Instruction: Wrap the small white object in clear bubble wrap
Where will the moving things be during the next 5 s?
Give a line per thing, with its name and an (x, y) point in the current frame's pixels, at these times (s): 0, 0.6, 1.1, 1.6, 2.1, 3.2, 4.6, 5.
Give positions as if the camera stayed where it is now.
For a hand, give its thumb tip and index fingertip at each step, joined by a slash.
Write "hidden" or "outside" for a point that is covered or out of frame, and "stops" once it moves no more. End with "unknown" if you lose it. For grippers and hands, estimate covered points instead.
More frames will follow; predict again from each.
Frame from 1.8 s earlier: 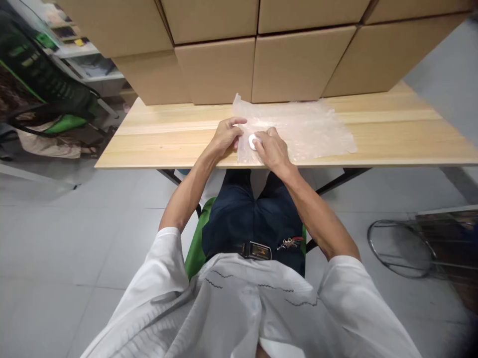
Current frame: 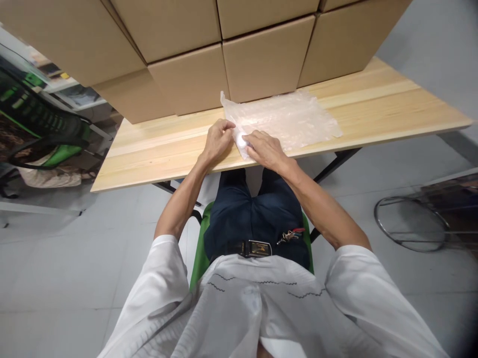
small round white object: (243, 140) (247, 143) (246, 142) (244, 142) (243, 143) (244, 148) (250, 146) (256, 144)
clear bubble wrap sheet: (282, 122) (286, 121) (284, 122) (285, 121) (280, 123) (268, 121) (259, 123) (258, 124)
left hand: (233, 128)/(235, 128) (249, 134)/(248, 129) (249, 137)/(249, 130) (253, 145)/(245, 122) (234, 149)/(245, 135) (239, 154)/(248, 149) unknown
right hand: (249, 149)/(241, 142) (254, 148)/(245, 145) (235, 130)/(229, 136) (240, 141)/(235, 135) (247, 145)/(236, 137) (245, 157)/(241, 149) (252, 152)/(249, 148) (258, 147)/(262, 148)

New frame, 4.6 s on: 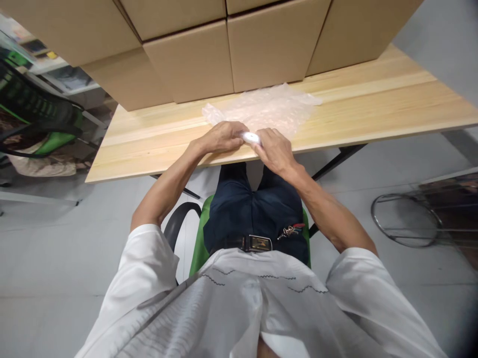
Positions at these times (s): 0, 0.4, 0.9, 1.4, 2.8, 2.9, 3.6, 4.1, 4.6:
small round white object: (252, 138) (259, 136) (259, 134) (264, 136) (270, 136) (273, 136) (277, 139) (276, 142) (269, 142)
right hand: (254, 144)/(251, 139) (261, 139)/(265, 141) (264, 136)/(263, 135) (272, 134)/(267, 125) (282, 138)/(276, 135) (283, 138)/(277, 135) (306, 124)/(297, 120) (276, 125)/(266, 118) (276, 135)/(268, 124)

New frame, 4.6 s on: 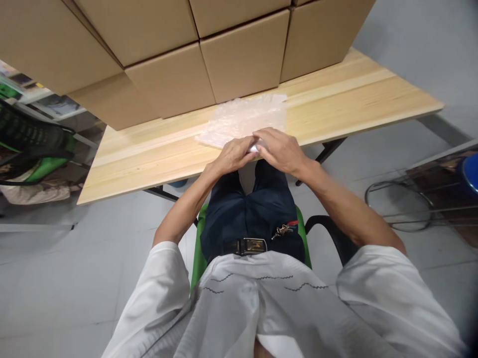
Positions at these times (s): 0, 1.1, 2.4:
small round white object: (255, 147) (260, 136) (262, 130)
left hand: (259, 153)/(259, 144) (253, 128)/(252, 131) (253, 127)/(252, 130)
right hand: (259, 140)/(251, 130) (268, 132)/(263, 129) (267, 131)/(261, 123)

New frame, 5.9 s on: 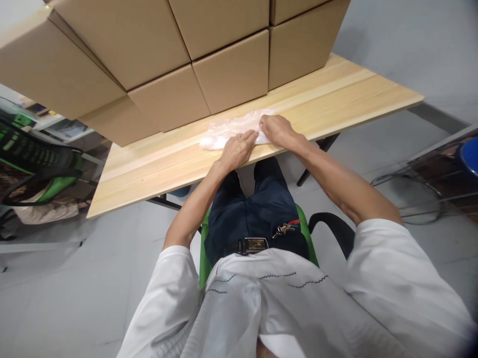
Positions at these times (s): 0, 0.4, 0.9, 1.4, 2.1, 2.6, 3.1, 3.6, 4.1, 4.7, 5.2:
left hand: (252, 143)/(258, 136) (253, 144)/(260, 135) (252, 145)/(256, 139) (247, 148)/(249, 136) (245, 129)/(244, 135) (242, 122)/(239, 125) (254, 136)/(256, 129) (252, 137)/(252, 132) (250, 137)/(249, 126) (245, 139)/(242, 136) (242, 123)/(237, 130)
right hand: (261, 126)/(260, 126) (268, 124)/(269, 126) (258, 144)/(249, 139) (258, 145)/(257, 139) (256, 131)/(257, 130) (256, 126)/(258, 128) (254, 124)/(258, 125) (259, 137)/(252, 130) (265, 136)/(255, 122) (260, 136)/(256, 132) (256, 119)/(254, 122)

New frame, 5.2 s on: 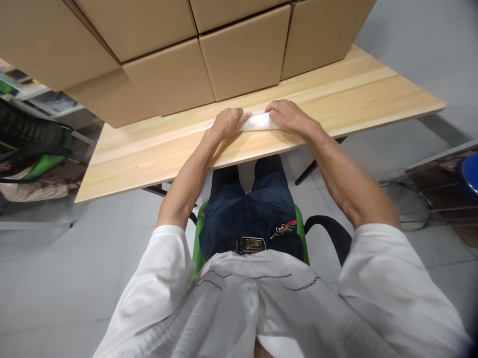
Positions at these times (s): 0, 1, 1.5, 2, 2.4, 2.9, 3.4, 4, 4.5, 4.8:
clear bubble wrap sheet: (247, 123) (247, 125) (245, 121) (246, 111) (237, 113) (236, 118) (228, 114) (229, 120) (233, 119) (234, 121)
left hand: (248, 114)/(242, 120) (248, 126)/(248, 118) (240, 125)/(243, 121) (240, 105)/(243, 109) (233, 113)/(232, 113) (220, 111)/(240, 107) (234, 100)/(235, 113) (228, 109)/(226, 105) (236, 117)/(233, 109) (237, 118)/(233, 110)
right hand: (264, 110)/(261, 114) (263, 132)/(263, 122) (261, 126)/(260, 119) (256, 121)/(253, 104) (245, 122)/(239, 98) (246, 123)/(241, 104) (234, 134)/(231, 116) (232, 143)/(227, 126) (235, 141)/(231, 128) (237, 141)/(233, 129)

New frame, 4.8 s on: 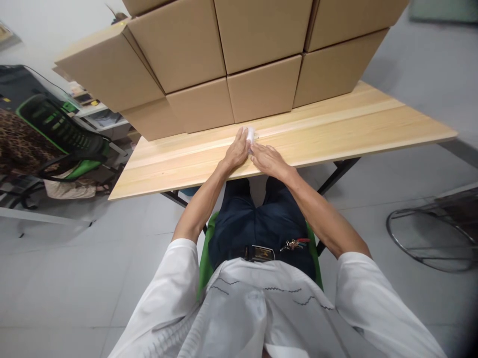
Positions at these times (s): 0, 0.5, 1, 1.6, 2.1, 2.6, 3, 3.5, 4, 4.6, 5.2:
left hand: (253, 137)/(249, 130) (253, 141)/(247, 131) (251, 143)/(246, 132) (247, 144)/(248, 138) (247, 147)/(246, 134) (249, 144)/(245, 136) (235, 119)/(229, 110) (269, 97)/(268, 78) (257, 137)/(260, 127) (249, 140)/(257, 128) (259, 151)/(257, 134)
right hand: (252, 156)/(249, 146) (252, 157)/(250, 150) (258, 133)/(252, 135) (241, 135)/(236, 136) (245, 131)/(240, 129) (259, 123)/(256, 125) (274, 136)/(268, 133) (273, 141)/(270, 150) (273, 145)/(271, 150) stops

